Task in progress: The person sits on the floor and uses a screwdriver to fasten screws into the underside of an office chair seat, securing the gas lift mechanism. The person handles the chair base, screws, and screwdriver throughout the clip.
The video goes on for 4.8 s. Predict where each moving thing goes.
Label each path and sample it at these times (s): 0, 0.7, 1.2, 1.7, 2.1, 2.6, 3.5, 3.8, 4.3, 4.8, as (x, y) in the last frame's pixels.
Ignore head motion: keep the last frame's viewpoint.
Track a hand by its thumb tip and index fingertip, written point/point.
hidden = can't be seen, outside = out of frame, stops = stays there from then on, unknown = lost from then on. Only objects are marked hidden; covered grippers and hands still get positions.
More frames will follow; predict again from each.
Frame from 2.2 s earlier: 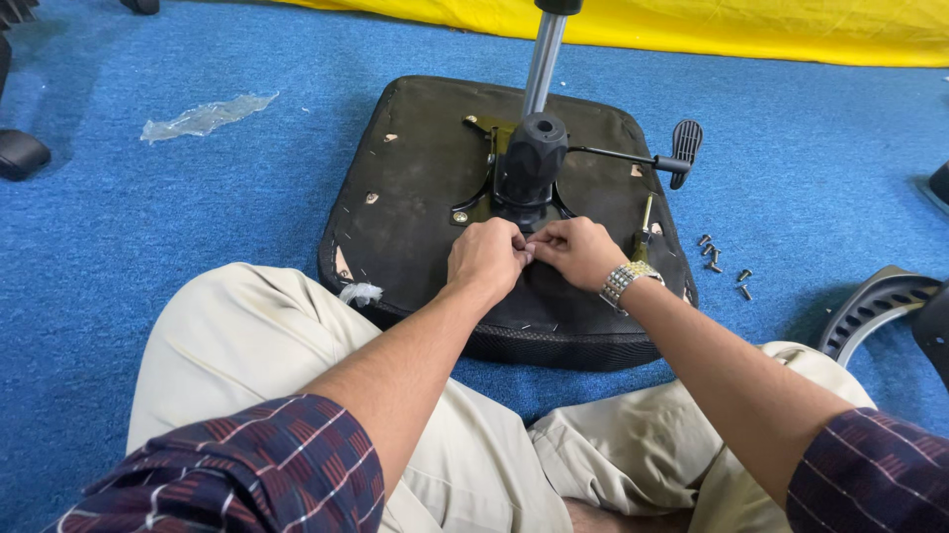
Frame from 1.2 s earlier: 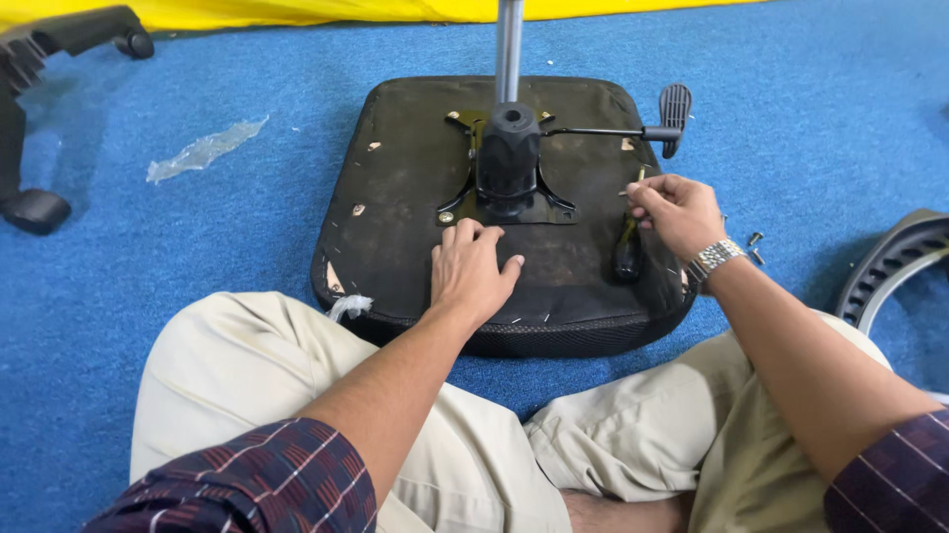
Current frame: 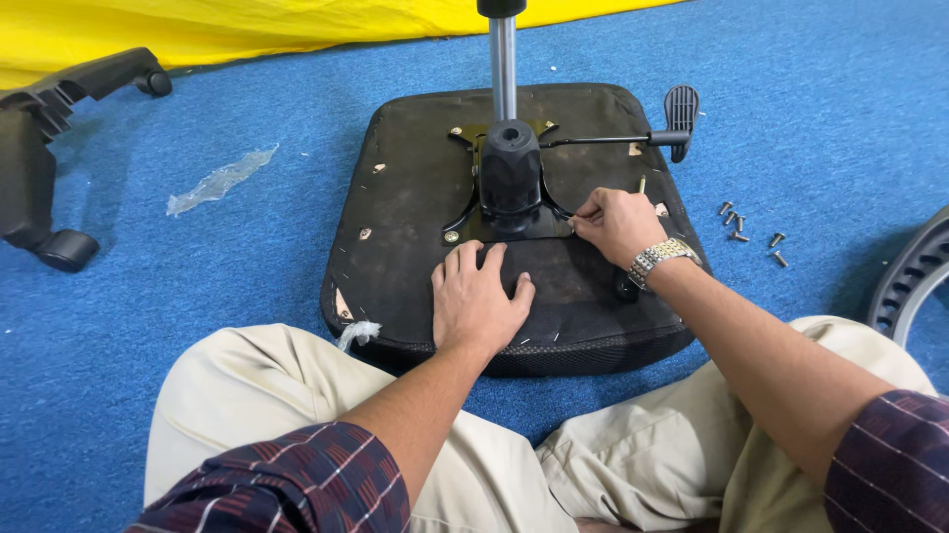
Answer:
black office chair seat with gas lift: (512, 222) (512, 222) (512, 222) (512, 222) (495, 225) (452, 214) (439, 225) stops
black-handled screwdriver: (629, 281) (629, 281) (629, 281) (629, 281) (629, 281) (629, 281) (629, 281) (629, 281) (629, 281) (507, 259)
small metal screw: (571, 222) (573, 222) (646, 154) (716, 215) (693, 257) (609, 279) (609, 300) (602, 304) (600, 308) (609, 300)
left hand: (525, 278)/(497, 245) (526, 279)/(497, 247) (527, 277)/(498, 247) (567, 303)/(513, 250) (574, 389)/(572, 272) (470, 373)/(481, 253) (566, 325)/(541, 243) (601, 316)/(596, 301) stops
right hand: (575, 223)/(586, 220) (574, 226)/(587, 218) (664, 147)/(664, 144) (711, 244)/(709, 238) (695, 254)/(695, 249) (610, 277)/(609, 267) (613, 303)/(620, 292) (612, 310)/(610, 295) (617, 310)/(611, 299) (531, 272)/(497, 248)

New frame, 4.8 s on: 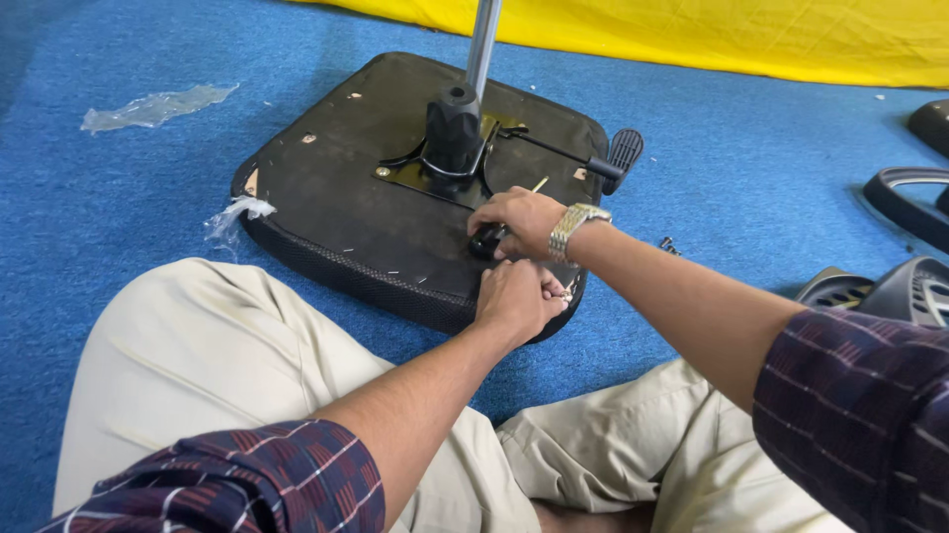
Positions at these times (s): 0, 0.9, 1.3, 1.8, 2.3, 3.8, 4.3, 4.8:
black-handled screwdriver: (495, 228) (625, 202) (630, 205) (627, 210) (630, 212) (605, 219) (622, 212) (623, 215)
right hand: (501, 257)/(474, 230) (647, 163)/(669, 120) (654, 172)/(674, 126) (638, 183)/(671, 129) (633, 177)/(659, 138) (581, 172)/(612, 149) (611, 177)/(623, 140) (616, 182)/(628, 141)

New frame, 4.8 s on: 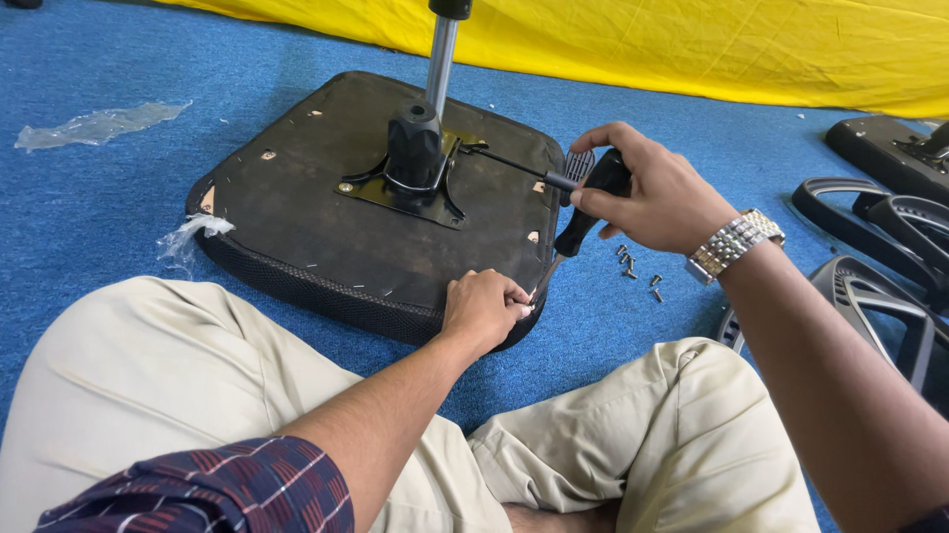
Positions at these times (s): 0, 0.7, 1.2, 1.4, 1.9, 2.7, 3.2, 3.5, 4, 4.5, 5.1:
right hand: (572, 196)/(582, 156) (574, 204)/(587, 160) (567, 198)/(598, 150) (579, 205)/(598, 174) (573, 208)/(607, 187) (572, 208)/(614, 181) (552, 210)/(560, 154) (555, 197)/(576, 152) (565, 212)/(570, 158) (581, 208)/(609, 188) (581, 203)/(589, 153)

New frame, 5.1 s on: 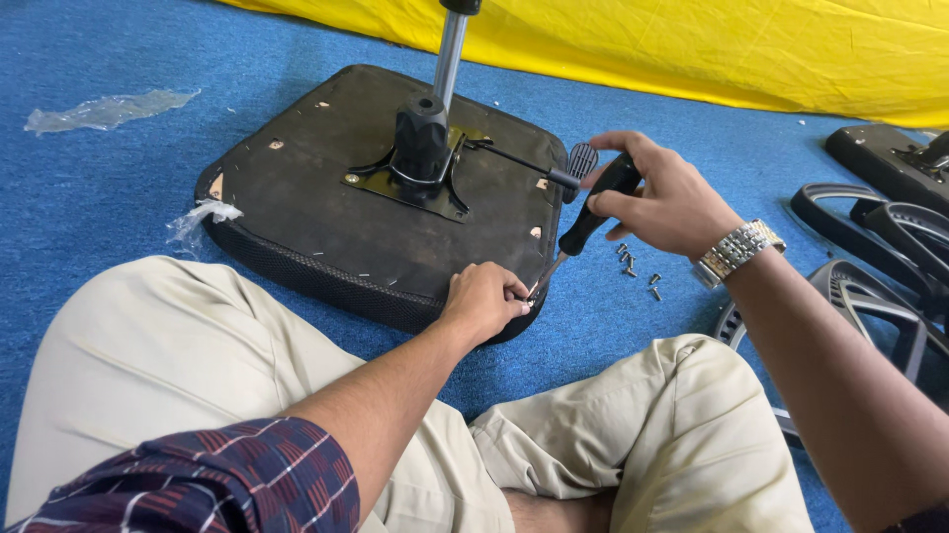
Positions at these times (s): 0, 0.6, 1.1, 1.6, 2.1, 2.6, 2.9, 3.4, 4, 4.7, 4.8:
right hand: (587, 196)/(596, 147) (576, 196)/(596, 159) (583, 204)/(608, 176) (562, 209)/(569, 132) (576, 205)/(588, 159) (570, 209)/(588, 170) (577, 209)/(608, 166) (557, 208)/(571, 175) (587, 207)/(589, 172) (591, 191)/(597, 170) (587, 189)/(601, 175)

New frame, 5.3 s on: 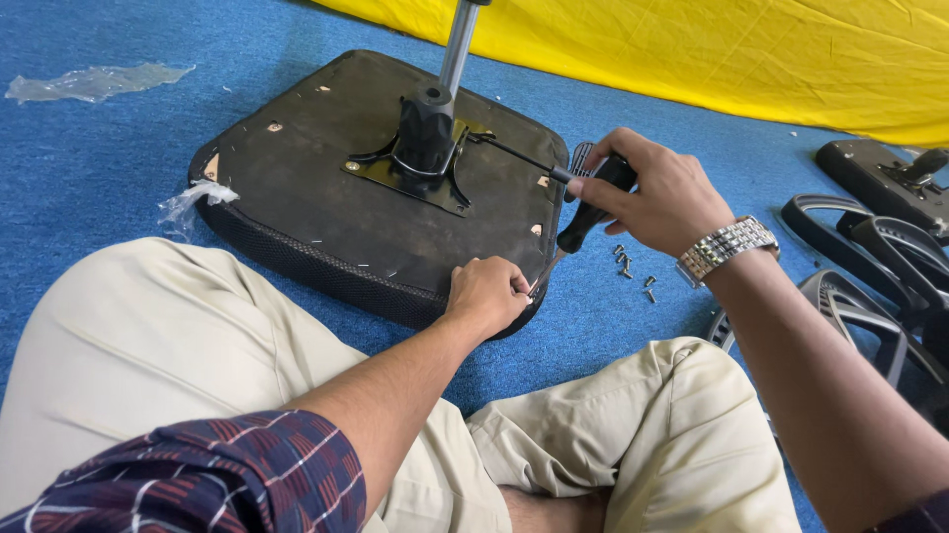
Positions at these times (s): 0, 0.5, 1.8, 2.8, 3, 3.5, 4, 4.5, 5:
right hand: (590, 194)/(608, 172) (571, 181)/(576, 136) (585, 203)/(619, 164) (565, 202)/(576, 162) (582, 195)/(605, 180) (571, 207)/(598, 163) (559, 195)/(574, 146) (584, 190)/(586, 147) (569, 190)/(590, 164)

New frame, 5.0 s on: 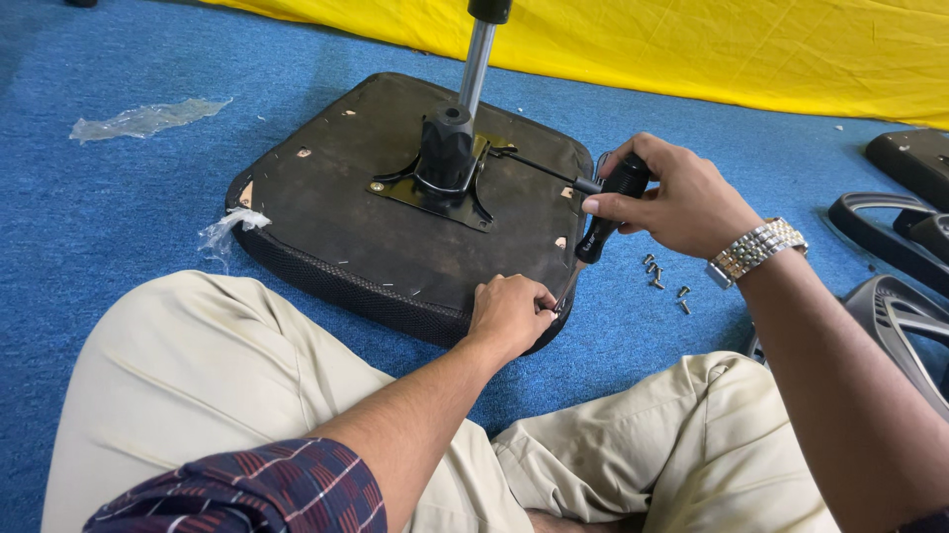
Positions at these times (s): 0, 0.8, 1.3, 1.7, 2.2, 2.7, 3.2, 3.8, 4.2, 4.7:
right hand: (592, 204)/(614, 175) (603, 209)/(627, 187) (605, 211)/(624, 178) (598, 206)/(617, 177) (604, 189)/(632, 187) (612, 203)/(618, 150) (609, 206)/(627, 179) (618, 184)/(625, 140) (582, 203)/(627, 165) (602, 212)/(636, 163)

